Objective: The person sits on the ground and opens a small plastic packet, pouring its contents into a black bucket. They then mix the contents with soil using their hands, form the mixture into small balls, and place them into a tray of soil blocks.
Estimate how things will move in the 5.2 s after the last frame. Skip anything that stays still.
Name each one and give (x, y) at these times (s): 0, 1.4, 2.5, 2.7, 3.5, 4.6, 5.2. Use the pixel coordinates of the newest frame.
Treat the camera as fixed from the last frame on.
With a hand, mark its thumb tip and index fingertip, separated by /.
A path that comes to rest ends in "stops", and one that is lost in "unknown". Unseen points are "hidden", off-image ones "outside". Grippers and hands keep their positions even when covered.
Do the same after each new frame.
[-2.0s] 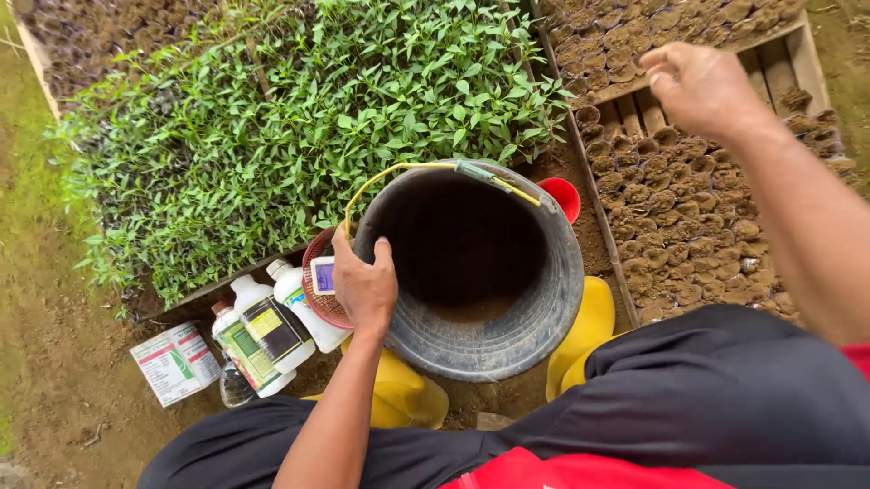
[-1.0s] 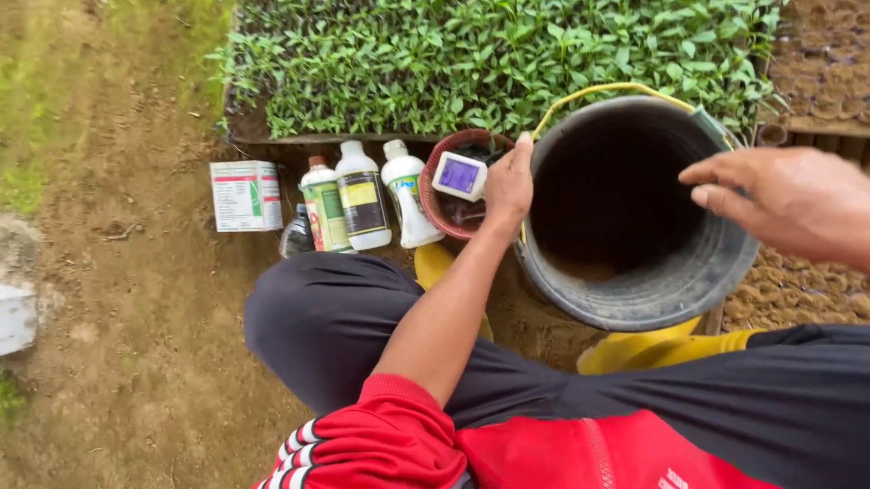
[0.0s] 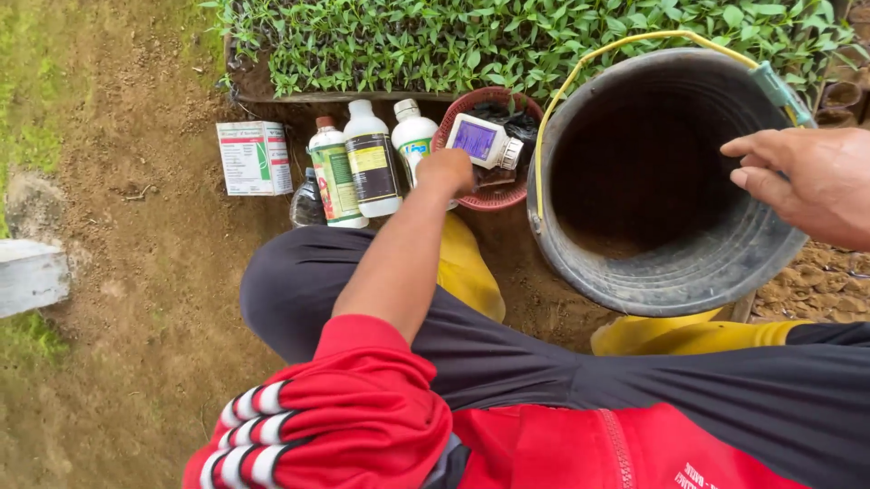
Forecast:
small clear plastic sleeve: hidden (642, 207) (666, 185) stops
small clear plastic sleeve: hidden hidden hidden hidden (530, 149) (670, 215) (670, 215)
left hand: (462, 179)/(461, 179) (639, 238)/(611, 219) (470, 184)/(469, 191) (473, 190)/(468, 191) (555, 151)/(551, 170) (490, 135)/(483, 143) (510, 143)/(506, 132)
right hand: (734, 174)/(729, 141) (754, 177)/(749, 144) (750, 174)/(745, 139) (745, 179)/(742, 145) (743, 170)/(741, 131) (783, 162)/(778, 133) (780, 162)/(773, 135)

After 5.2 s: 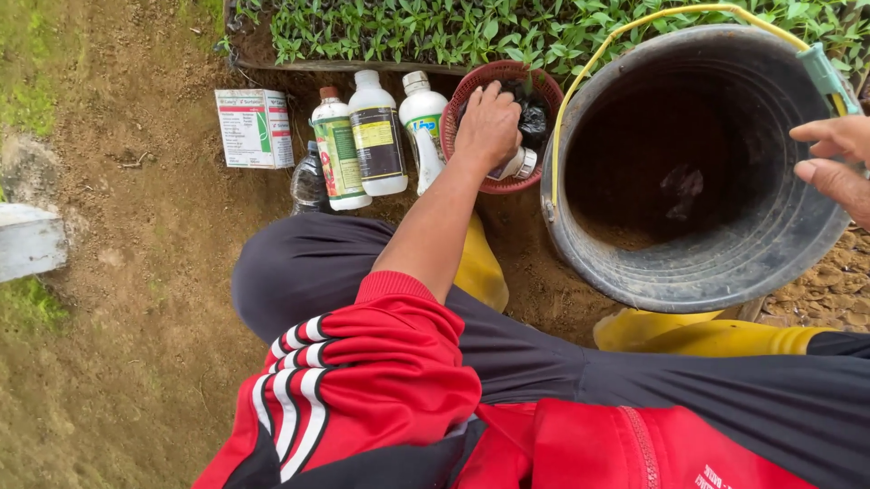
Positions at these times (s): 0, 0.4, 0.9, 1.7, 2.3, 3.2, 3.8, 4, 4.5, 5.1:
crumpled black plastic bag: (531, 122) (531, 122) (523, 114) (532, 115) (516, 107) stops
small clear plastic sleeve: hidden hidden hidden hidden (499, 74) (669, 216) stops
small clear plastic sleeve: hidden hidden hidden hidden hidden hidden hidden hidden (543, 16) (723, 199)
left hand: (515, 128)/(512, 116) (529, 106)/(517, 104) (514, 137)/(507, 149) (511, 99)/(516, 105) (499, 77)/(496, 75) (472, 81)/(487, 95) (482, 106)/(488, 113) (482, 78)/(484, 98) outside/(533, 14) (657, 160)/(650, 159)
right hand: (802, 163)/(797, 132) (791, 161)/(783, 128) (789, 157)/(782, 126) (786, 171)/(779, 137) (790, 165)/(786, 127) (804, 159)/(800, 126) (796, 173)/(793, 134) (797, 163)/(791, 129) (807, 168)/(804, 125) (844, 165)/(836, 131)

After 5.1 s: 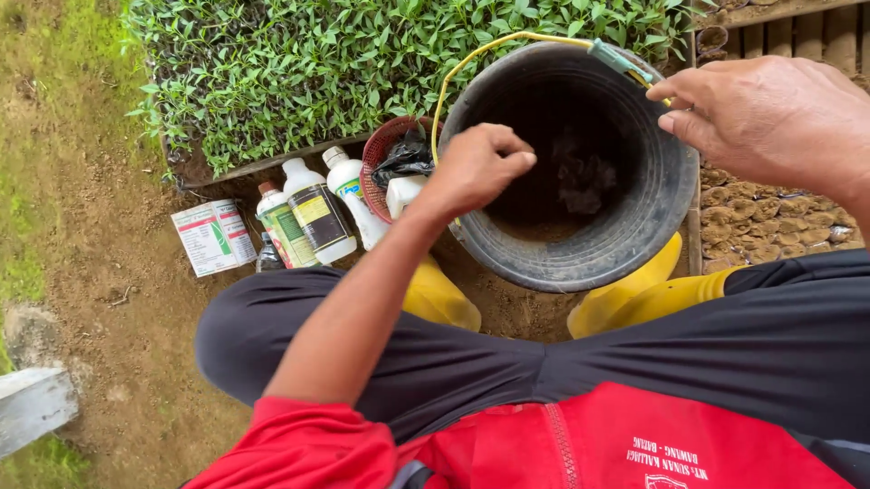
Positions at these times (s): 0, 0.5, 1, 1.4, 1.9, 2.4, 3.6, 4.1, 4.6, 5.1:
small clear plastic sleeve: (598, 174) (568, 177) (545, 180) (553, 138) (555, 128) (554, 127) (553, 109) (544, 112) (536, 114) (562, 88)
left hand: (531, 159)/(531, 159) (547, 145)/(547, 115) (528, 136)/(530, 112) (557, 128)/(568, 129) (544, 115)/(546, 124) (551, 102)/(544, 100) (559, 101)/(555, 113) (539, 89)/(532, 124) (541, 90)/(535, 123) (547, 105)/(548, 109)
right hand: (667, 119)/(659, 93) (583, 187)/(561, 171) (555, 179)/(563, 177) (568, 144)/(569, 141) (580, 131)/(582, 133) (572, 124)/(575, 127) (579, 108)/(574, 121) (563, 119)/(575, 91) (553, 127)/(556, 98) (581, 92)/(569, 107)

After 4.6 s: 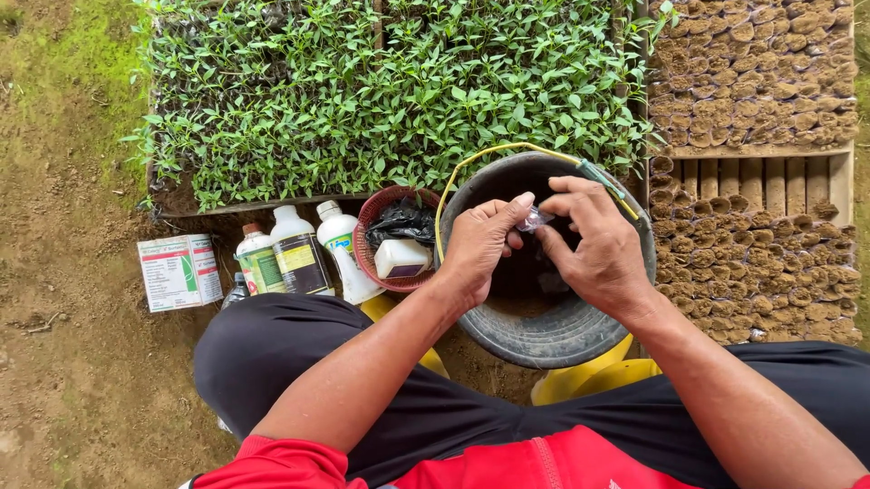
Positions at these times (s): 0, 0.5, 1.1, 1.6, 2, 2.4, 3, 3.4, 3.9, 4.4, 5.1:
small clear plastic sleeve: (531, 219) (554, 201) (539, 207) (540, 208) (548, 209) (554, 214) (561, 204) (549, 217) (554, 210) stops
left hand: (532, 196)/(524, 219) (537, 208)/(536, 210) (535, 198)/(526, 205) (543, 206)/(541, 219) (558, 215)/(545, 214) (542, 234)/(550, 209) (533, 196)/(541, 195) (540, 223)/(538, 222) (542, 226)/(548, 202) (551, 207)/(562, 196) (555, 221)/(562, 205)
right hand: (541, 227)/(546, 206) (564, 203)/(553, 212) (564, 202)/(557, 209) (561, 203)/(557, 206) (587, 187)/(563, 218) (565, 200)/(560, 208) (576, 194)/(566, 200) (562, 200)/(555, 205) (576, 197)/(562, 204) stops

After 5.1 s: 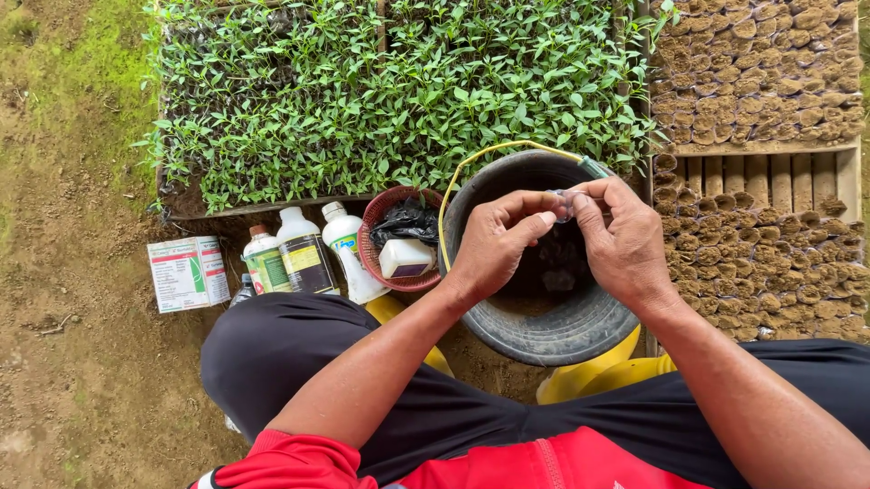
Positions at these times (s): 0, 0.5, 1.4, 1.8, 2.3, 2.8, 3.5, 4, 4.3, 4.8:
small clear plastic sleeve: (563, 205) (561, 203) (506, 178) (502, 174) (501, 184) (486, 184) (488, 190) (491, 192) (489, 199) (531, 249)
left hand: (557, 217)/(564, 201) (558, 221)/(562, 195) (514, 221)/(516, 180) (510, 226)/(509, 176) (505, 238)/(508, 190) (490, 237)/(490, 188) (494, 242)/(494, 193) (494, 243)/(499, 197) (491, 243)/(496, 205) (525, 279)/(530, 263)
right hand: (581, 192)/(570, 197) (581, 192)/(570, 194) (482, 256)/(481, 245) (484, 273)/(489, 267) (496, 255)/(490, 258) (533, 207)/(502, 217) (477, 282)/(489, 273) (489, 295)/(492, 294) (531, 240)/(520, 247) (595, 184)/(573, 206)

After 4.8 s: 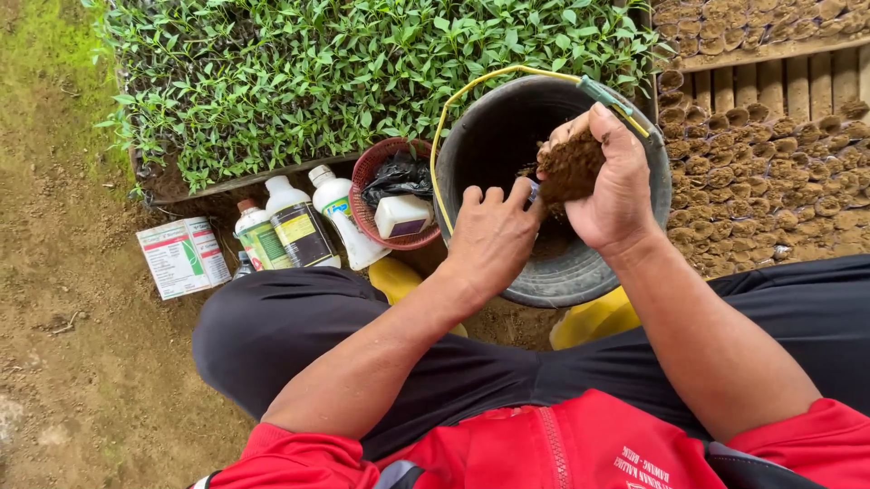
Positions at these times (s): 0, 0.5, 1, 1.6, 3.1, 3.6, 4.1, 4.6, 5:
small clear plastic sleeve: (531, 192) (533, 192) (535, 187) (529, 192) (513, 176) (515, 180) (518, 187) (529, 174) (537, 146)
left hand: (527, 224)/(531, 206) (531, 226)/(538, 210) (527, 220)/(535, 203) (521, 217)/(524, 199) (508, 216)/(511, 182) (509, 215)/(519, 195) (505, 212)/(517, 190) (523, 199)/(531, 183) (502, 133)/(497, 132)
right hand: (595, 107)/(572, 136) (593, 106)/(573, 161) (557, 156)/(532, 140) (555, 182)/(530, 188) (531, 210)/(522, 205) (537, 170)/(499, 147) (560, 171)/(521, 177) (523, 191)/(508, 166) (523, 163)/(516, 139)

